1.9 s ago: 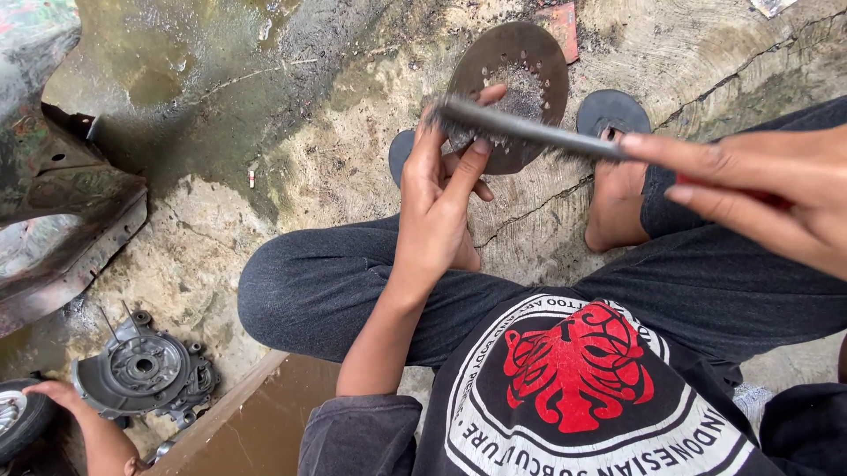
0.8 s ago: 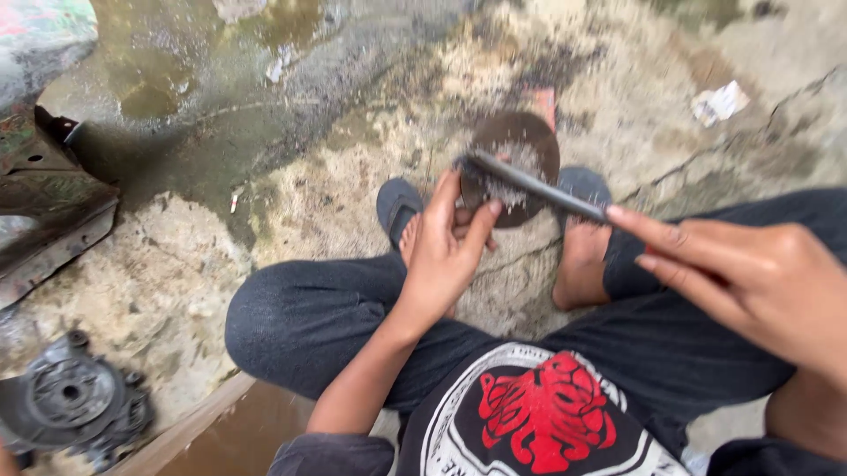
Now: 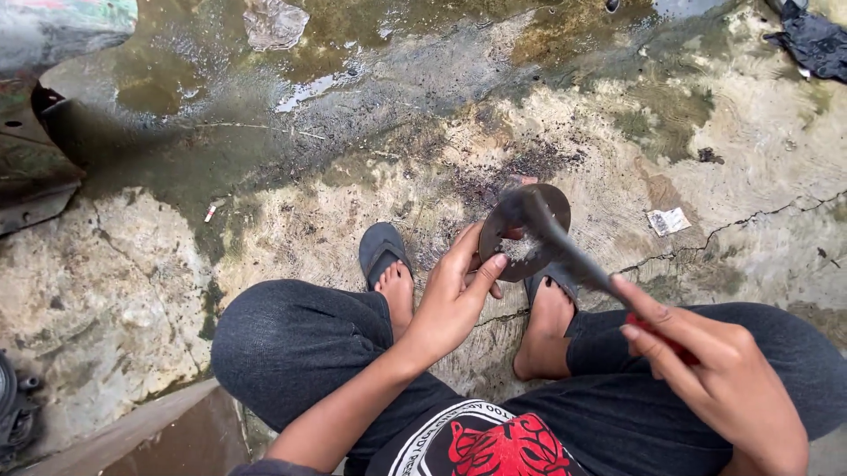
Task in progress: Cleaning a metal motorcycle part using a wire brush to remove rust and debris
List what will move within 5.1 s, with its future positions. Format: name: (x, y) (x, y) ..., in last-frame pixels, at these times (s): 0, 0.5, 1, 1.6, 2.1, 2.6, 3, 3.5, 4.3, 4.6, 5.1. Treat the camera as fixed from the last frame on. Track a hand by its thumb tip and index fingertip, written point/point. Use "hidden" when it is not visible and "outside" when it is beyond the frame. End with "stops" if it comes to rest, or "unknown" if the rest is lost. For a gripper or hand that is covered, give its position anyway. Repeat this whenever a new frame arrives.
toothed metal clutch disc: (524, 233) (561, 256) (631, 325) (545, 232) (566, 246) (569, 252) (569, 248) (585, 274) (596, 292) (598, 288) (595, 284)
wire brush with red handle: (592, 271) (675, 236) (764, 241) (711, 240) (662, 248) (669, 261) (680, 259) (697, 242) (648, 247) (639, 240) (619, 229)
left hand: (504, 255)/(514, 225) (536, 287)/(551, 249) (588, 349)/(620, 337) (525, 271)/(539, 252) (542, 290)/(557, 267) (545, 298)/(560, 272) (546, 294)/(560, 270) (553, 312)/(570, 294) (560, 321)/(580, 309) stops
right hand: (631, 346)/(615, 285) (683, 300)/(757, 212) (687, 316)/(780, 220) (706, 297)/(756, 214) (653, 314)/(663, 263) (631, 321)/(661, 322) (638, 312)/(673, 318) (688, 296)/(670, 274) (672, 310)/(645, 303) (672, 313)/(645, 304) (663, 320)/(631, 307)

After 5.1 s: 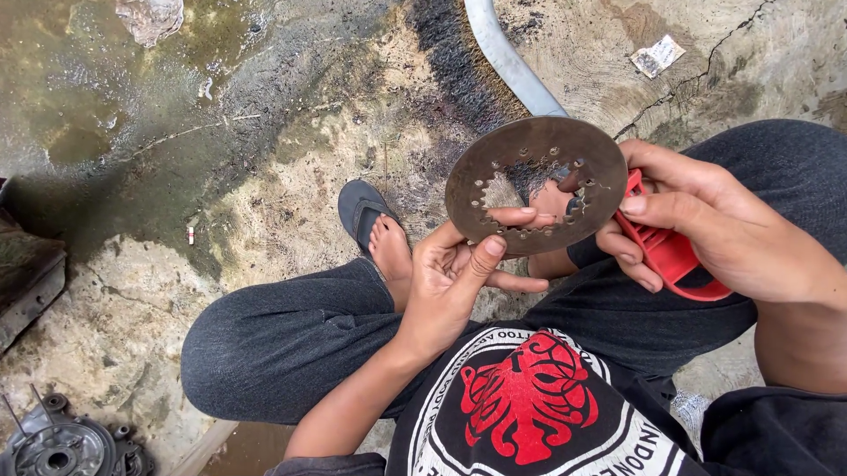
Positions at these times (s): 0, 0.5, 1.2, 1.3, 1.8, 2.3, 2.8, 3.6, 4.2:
toothed metal clutch disc: (536, 185) (535, 183) (540, 194) (532, 194) (542, 197) (548, 198) (544, 199) (540, 191) (546, 196)
wire brush with red handle: (545, 106) (529, 104) (626, 114) (627, 112) (574, 130) (547, 129) (543, 136) (545, 120) (592, 129)
right hand: (624, 201)/(588, 196) (618, 204)/(583, 207) (662, 175)/(626, 162) (662, 174)/(618, 159) (638, 192)/(598, 193) (636, 204)/(569, 186) (635, 210)/(574, 197) (633, 206)/(588, 204) (654, 196)/(613, 188)

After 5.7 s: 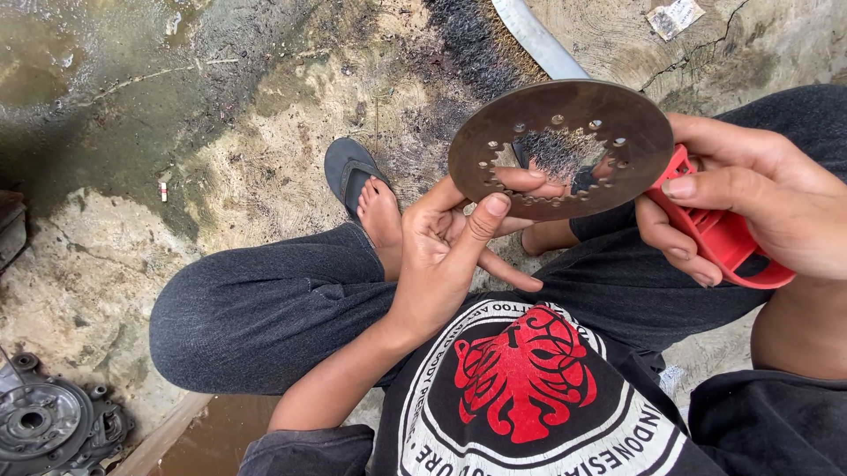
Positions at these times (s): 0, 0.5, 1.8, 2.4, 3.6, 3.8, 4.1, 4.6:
toothed metal clutch disc: (561, 149) (558, 147) (569, 140) (576, 142) (576, 139) (554, 134) (494, 94) (498, 106)
wire brush with red handle: (566, 69) (561, 68) (544, 67) (555, 69) (579, 60) (703, 59) (694, 65) (547, 146)
left hand: (502, 201)/(533, 176) (502, 200)/(529, 171) (501, 198)/(527, 170) (505, 201)/(530, 173) (505, 200)/(532, 173) (498, 198)/(525, 168) (461, 165)/(485, 134) (470, 163)/(481, 130)
right hand: (671, 186)/(614, 165) (659, 185)/(600, 164) (637, 190)/(599, 175) (636, 185)/(591, 155) (646, 175)/(608, 142) (698, 118)/(689, 110) (685, 137)/(677, 88) (609, 206)/(572, 137)

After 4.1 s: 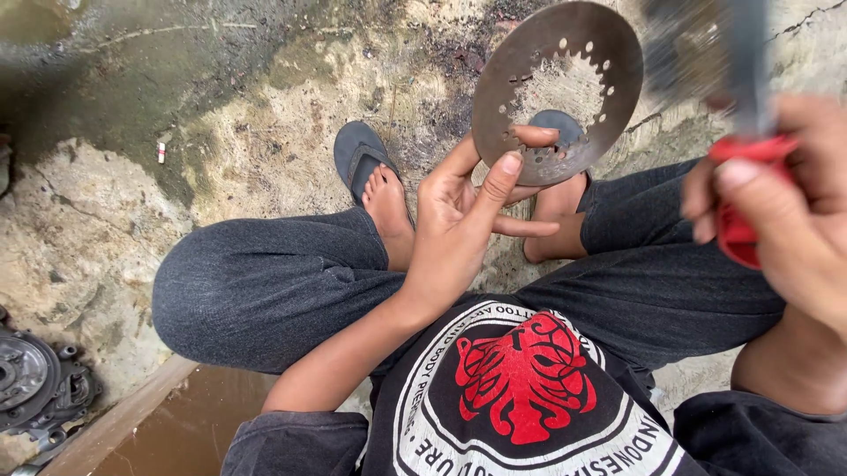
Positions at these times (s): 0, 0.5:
wire brush with red handle: (750, 93) (598, 153)
right hand: (731, 162)/(728, 114) (653, 221)/(626, 147)

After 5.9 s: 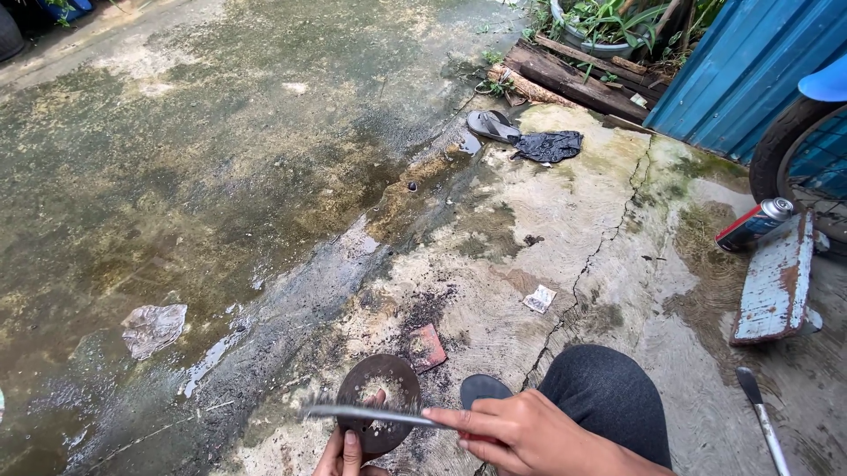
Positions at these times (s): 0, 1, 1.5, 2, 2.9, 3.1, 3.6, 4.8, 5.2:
toothed metal clutch disc: hidden (381, 400) (376, 402) (377, 403) (377, 405) (378, 403) (375, 404) (383, 405) (424, 432)
wire brush with red handle: (410, 419) (412, 413) (416, 410) (414, 406) (415, 412) (414, 410) (407, 418) (415, 383) (459, 345)
right hand: (463, 441)/(428, 410) (461, 447)/(426, 410) (466, 448)/(432, 410) (467, 452)/(433, 412) (467, 453)/(430, 412) (466, 451)/(430, 413) (465, 453)/(428, 416) (470, 430)/(439, 389) (479, 406)/(469, 344)

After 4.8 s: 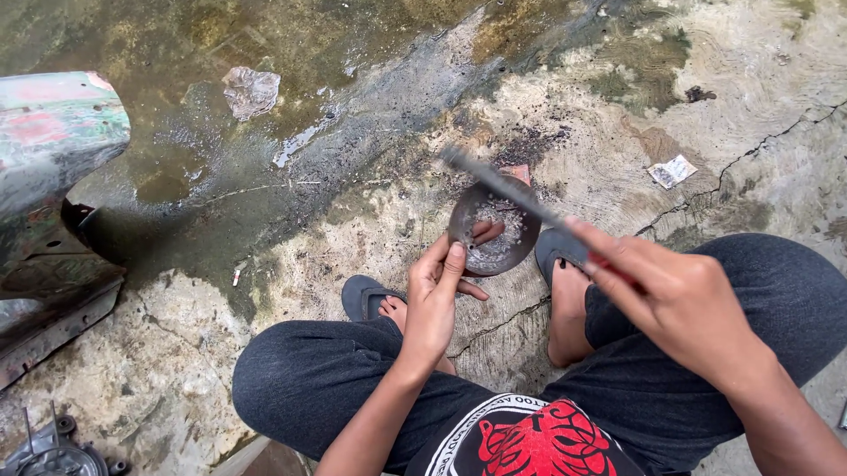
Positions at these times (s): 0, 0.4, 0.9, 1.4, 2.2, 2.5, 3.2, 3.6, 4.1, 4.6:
toothed metal clutch disc: (495, 225) (541, 266) (567, 287) (584, 266) (543, 234) (521, 224) (503, 216) stops
wire brush with red handle: (543, 212) (617, 184) (625, 177) (660, 174) (643, 181) (563, 230) (542, 236) (551, 234) (546, 224) (524, 248)
left hand: (461, 245)/(480, 223) (493, 266)/(526, 257) (520, 294)/(547, 277) (563, 329)/(583, 321) (510, 271)/(537, 258) (500, 265)/(519, 247) (482, 256)/(497, 248) (482, 256)/(499, 242) (481, 257)/(497, 245) (482, 258)/(495, 252)
right hand: (592, 280)/(573, 227) (615, 260)/(628, 187) (619, 265)/(636, 214) (641, 245)/(651, 203) (632, 264)/(650, 202) (598, 294)/(584, 232) (588, 297)/(566, 241) (590, 298)/(563, 244) (590, 287)/(568, 234) (584, 299)/(556, 251)

